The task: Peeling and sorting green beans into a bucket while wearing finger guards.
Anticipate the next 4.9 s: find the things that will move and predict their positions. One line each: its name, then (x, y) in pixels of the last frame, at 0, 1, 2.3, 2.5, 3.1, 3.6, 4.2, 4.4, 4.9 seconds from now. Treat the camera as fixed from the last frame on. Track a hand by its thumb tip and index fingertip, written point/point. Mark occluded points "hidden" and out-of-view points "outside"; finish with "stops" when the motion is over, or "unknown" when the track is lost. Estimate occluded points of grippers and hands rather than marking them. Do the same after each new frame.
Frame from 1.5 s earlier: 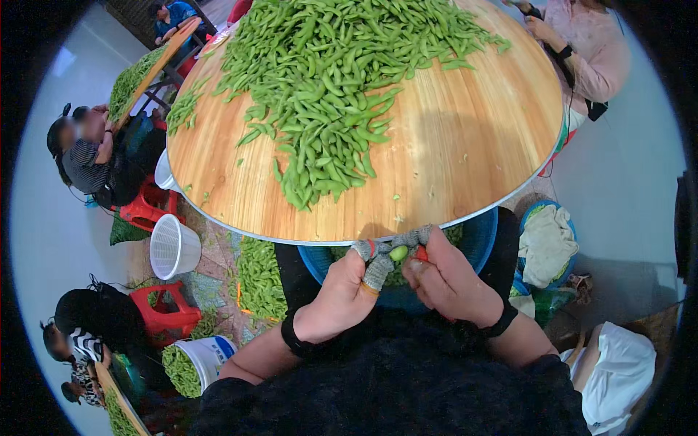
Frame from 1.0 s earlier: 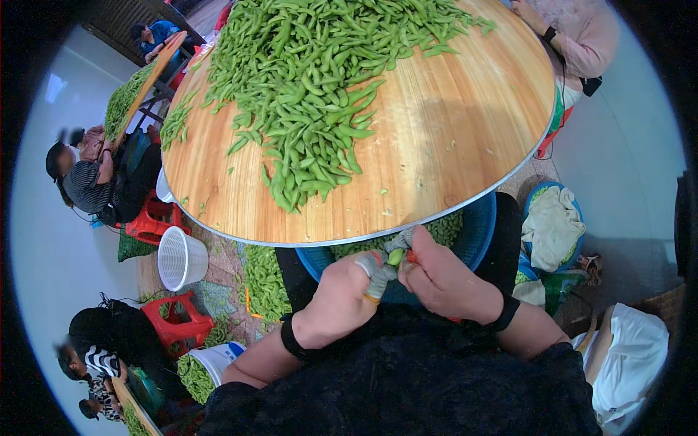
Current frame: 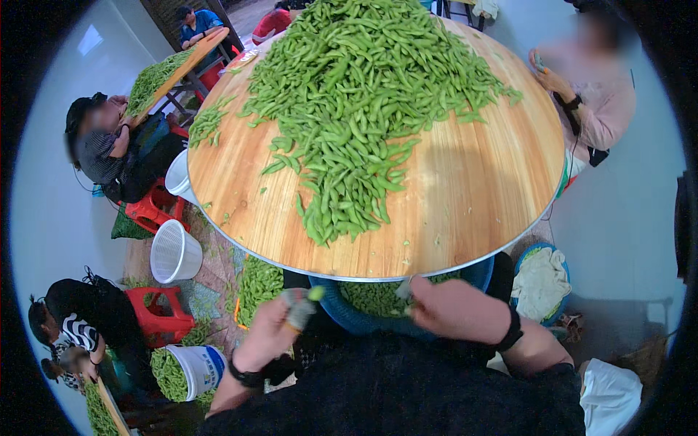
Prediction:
small red-handled knife: (427, 286) (425, 267) (429, 331) (424, 332) (426, 326) (426, 325) (427, 329) stops
green bean pod: hidden (401, 267) (406, 297) (399, 301) (400, 302) (405, 301) (400, 296) (402, 316) (410, 331)
left hand: (310, 313)/(311, 300) (397, 288)/(405, 281) (393, 313)/(395, 321) (387, 316)/(387, 321) (388, 313)/(393, 319) (395, 317)/(396, 322) (389, 309)/(390, 315) (390, 323)/(395, 327) (386, 331)/(397, 326)
right hand: (415, 307)/(416, 287) (428, 271)/(421, 263) (408, 301)/(404, 304) (404, 305)/(404, 313) (406, 315)/(407, 313) (408, 311)/(407, 310) (406, 306)/(404, 308) (409, 311)/(407, 311) (412, 320)/(404, 316)

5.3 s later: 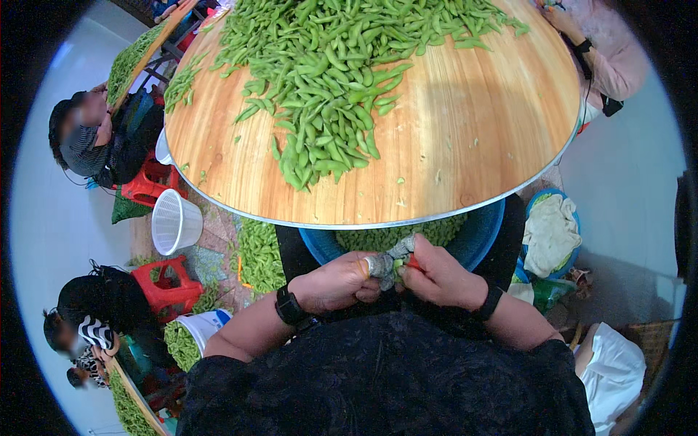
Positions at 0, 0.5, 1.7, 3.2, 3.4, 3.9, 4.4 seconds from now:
small red-handled knife: (413, 263) hidden (433, 232) (420, 245) hidden hidden hidden
green bean pod: hidden hidden (396, 186) (401, 238) (400, 235) (399, 239) (397, 244)
left hand: (390, 265)/(397, 283) (245, 257)/(240, 254) (385, 212)/(384, 199) (390, 259)/(391, 262) (389, 260)/(383, 255) (390, 242)/(404, 224) (382, 255)/(390, 241)
right hand: (403, 266)/(401, 255) (410, 218)/(417, 205) (418, 204)/(409, 198) (405, 247)/(412, 237) (409, 236)/(414, 226) (405, 253)/(410, 239) (421, 243)/(427, 229)

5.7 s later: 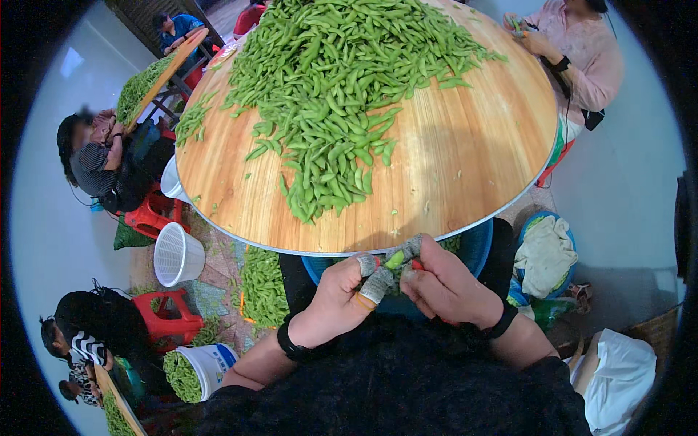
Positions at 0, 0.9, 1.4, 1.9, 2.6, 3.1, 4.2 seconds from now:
small red-handled knife: (417, 266) (424, 321) hidden hidden hidden hidden (428, 314)
green bean pod: (394, 261) (403, 277) (397, 277) (391, 274) hidden hidden hidden
left hand: (390, 278)/(390, 274) (394, 293)/(390, 283) (385, 297)/(381, 288) (381, 290)/(377, 282) (263, 287)/(251, 270) (392, 296)/(396, 298) (390, 301)/(391, 311)
right hand: (408, 277)/(413, 268) (405, 286)/(399, 283) (404, 284)/(416, 276) (430, 264)/(431, 255) (399, 156)/(403, 141) (416, 279)/(407, 265) (406, 286)/(396, 280)

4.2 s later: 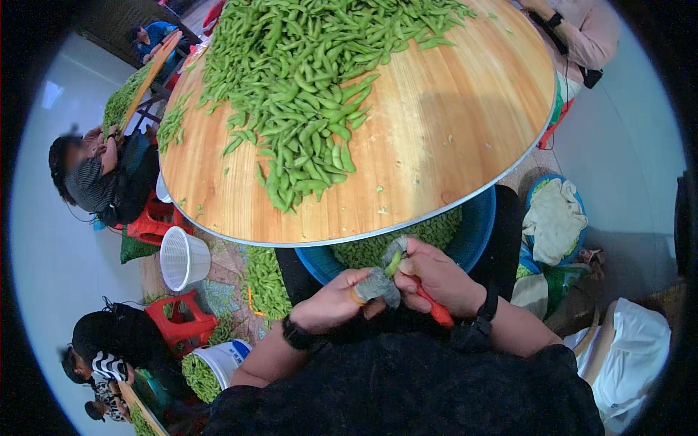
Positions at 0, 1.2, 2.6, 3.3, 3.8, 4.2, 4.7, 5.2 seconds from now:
small red-handled knife: (429, 299) (429, 293) hidden (415, 267) hidden hidden hidden hidden
green bean pod: (393, 264) (393, 259) (385, 278) (393, 280) (371, 272) (364, 289) (279, 273) hidden
left hand: (386, 287)/(389, 298) (387, 264)/(387, 282) (379, 297)/(386, 286) (282, 289)/(281, 286) (368, 283)/(376, 273) (358, 277)/(366, 286) (282, 284)/(281, 269) (284, 278)/(286, 270)
right hand: (403, 269)/(391, 263) (404, 261)/(401, 263) (394, 284)/(404, 276) (403, 278)/(401, 264) (383, 282)/(386, 267) (370, 281)/(378, 270) (419, 272)/(414, 257) (369, 144)/(361, 128)

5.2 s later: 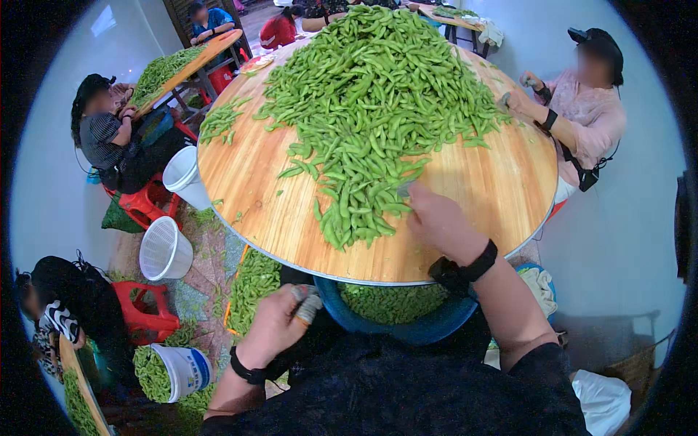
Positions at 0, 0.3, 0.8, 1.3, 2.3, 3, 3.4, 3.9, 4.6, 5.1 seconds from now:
small red-handled knife: hidden hidden (432, 263) (445, 304) (440, 328) hidden hidden hidden (443, 291) (436, 278)
green bean pod: hidden hidden (411, 261) (420, 277) (419, 295) (345, 298) hidden hidden hidden hidden
green bean pod: hidden (410, 212) (410, 212) (410, 212) (410, 212) (410, 212) (410, 212) (414, 237) (420, 267) (421, 277)
left hand: (314, 304)/(314, 297) (391, 261)/(395, 256) (404, 282)/(401, 272) (407, 292)/(411, 292) (410, 310)/(412, 305) (340, 320)/(336, 305) (275, 302)/(266, 291) (388, 260)/(390, 238) (409, 287)/(405, 280) (400, 297)/(402, 281)
right hand: (413, 213)/(410, 199) (434, 259)/(419, 242) (435, 267)/(425, 260) (433, 289)/(427, 284) (425, 303)/(419, 299) (427, 303)/(432, 295) (421, 220)/(424, 206) (433, 248)/(435, 234) (428, 276)/(427, 264) (430, 280)/(430, 272)

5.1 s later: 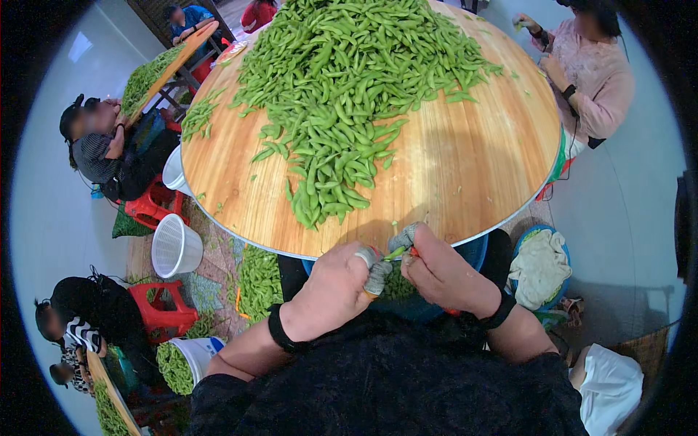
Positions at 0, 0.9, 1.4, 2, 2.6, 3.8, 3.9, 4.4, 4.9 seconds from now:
small red-handled knife: (414, 253) (430, 310) hidden hidden (418, 292) hidden hidden hidden hidden
green bean pod: (396, 254) (401, 275) (397, 277) (399, 295) (394, 303) (387, 310) (353, 309) hidden hidden
left hand: (377, 275)/(377, 258) (390, 285)/(400, 285) (381, 272)/(396, 289) (385, 303)/(382, 311) (378, 305)/(380, 305) (369, 310)/(374, 313) (336, 305)/(342, 309) (246, 281)/(240, 278) (326, 252)/(325, 237)
right hand: (407, 256)/(406, 247) (409, 285)/(401, 273) (407, 275)/(407, 268) (396, 297)/(400, 286) (401, 299)/(409, 292) (393, 297)/(400, 288) (391, 293)/(395, 283) (480, 213)/(481, 204) (380, 225)/(384, 216)

